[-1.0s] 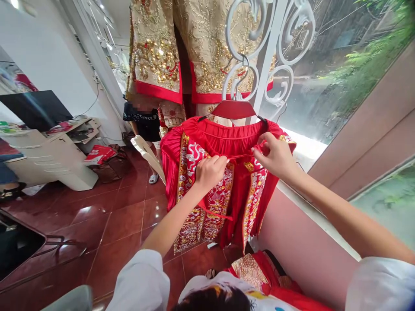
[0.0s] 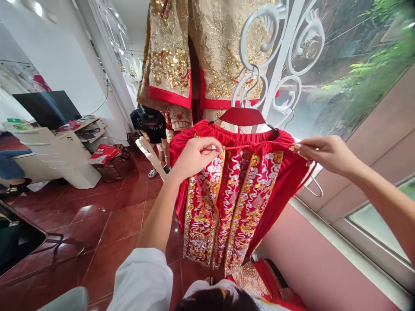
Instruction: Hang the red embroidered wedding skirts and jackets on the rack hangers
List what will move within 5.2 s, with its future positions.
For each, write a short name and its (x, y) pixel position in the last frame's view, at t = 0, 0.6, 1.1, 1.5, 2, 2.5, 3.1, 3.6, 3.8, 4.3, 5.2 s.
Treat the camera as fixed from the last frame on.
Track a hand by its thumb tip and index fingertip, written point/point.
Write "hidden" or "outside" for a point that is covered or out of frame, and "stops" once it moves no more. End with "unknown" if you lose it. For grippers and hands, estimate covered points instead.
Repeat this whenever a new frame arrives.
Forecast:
red embroidered pleated skirt: (232, 190) (231, 183) (228, 183) (226, 185) (228, 186) (227, 188) (231, 187) (230, 186) (223, 185) (231, 187) (237, 186)
left hand: (216, 151)/(219, 153) (245, 137)/(239, 138) (241, 148)/(239, 149) (236, 146)/(238, 149) (247, 138)/(246, 142) (243, 147)/(237, 149) (208, 154)/(195, 141) (176, 148)/(174, 159) (166, 117)/(163, 126) (201, 129)/(204, 126) (210, 133)/(208, 136)
right hand: (296, 146)/(302, 156) (258, 141)/(253, 148) (247, 142)/(243, 147) (271, 144)/(272, 147) (268, 137)/(271, 140) (264, 145)/(278, 151) (283, 136)/(280, 130) (276, 127)/(286, 141) (277, 128)/(291, 142) (293, 133)/(285, 139) (301, 131)/(291, 131)

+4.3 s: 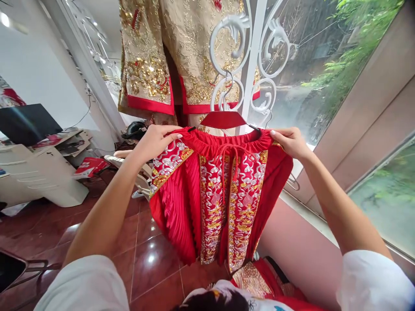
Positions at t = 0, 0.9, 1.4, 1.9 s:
left hand: (182, 135)/(185, 132) (191, 139)/(191, 141) (182, 133)/(183, 129) (182, 139)/(179, 134)
right hand: (270, 132)/(265, 138) (277, 130)/(270, 130) (286, 175)/(285, 148) (335, 173)/(355, 154)

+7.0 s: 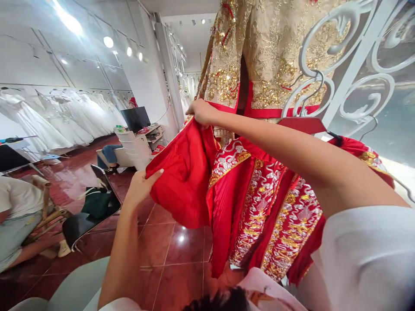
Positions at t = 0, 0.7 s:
red and gold embroidered jacket: (183, 173) (222, 200)
left hand: (164, 170)/(157, 177) (259, 247)/(258, 227)

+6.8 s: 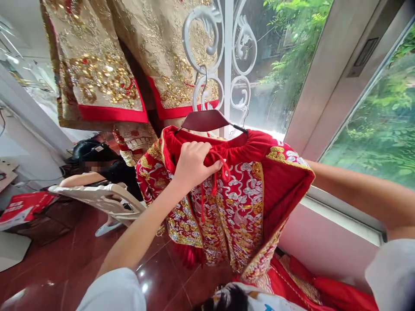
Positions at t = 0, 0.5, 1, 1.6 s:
red embroidered pleated skirt: (224, 199) (223, 202) (228, 197) (230, 192)
red and gold embroidered jacket: hidden (162, 188) (167, 186) (172, 184)

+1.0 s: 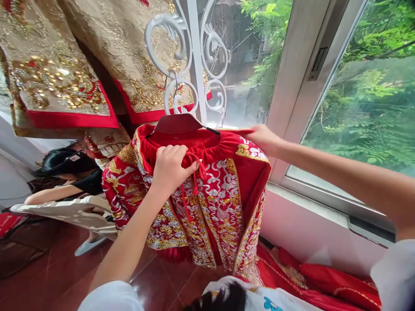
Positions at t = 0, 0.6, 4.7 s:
red embroidered pleated skirt: (204, 199) (205, 195) (188, 179)
red and gold embroidered jacket: (141, 194) (146, 191) (219, 196)
left hand: (199, 159)/(188, 158) (197, 160)/(187, 158) (239, 163)/(241, 156)

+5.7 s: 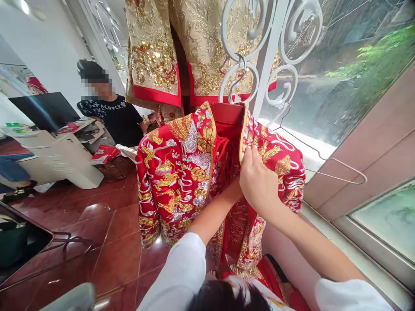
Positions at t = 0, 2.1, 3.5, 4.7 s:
red embroidered pleated skirt: (226, 177) (231, 146) stops
red and gold embroidered jacket: (211, 181) (218, 189) (221, 174) (216, 169)
left hand: (272, 167)/(279, 163) (209, 109)/(201, 124) (228, 198)/(227, 198) (225, 257)/(222, 256)

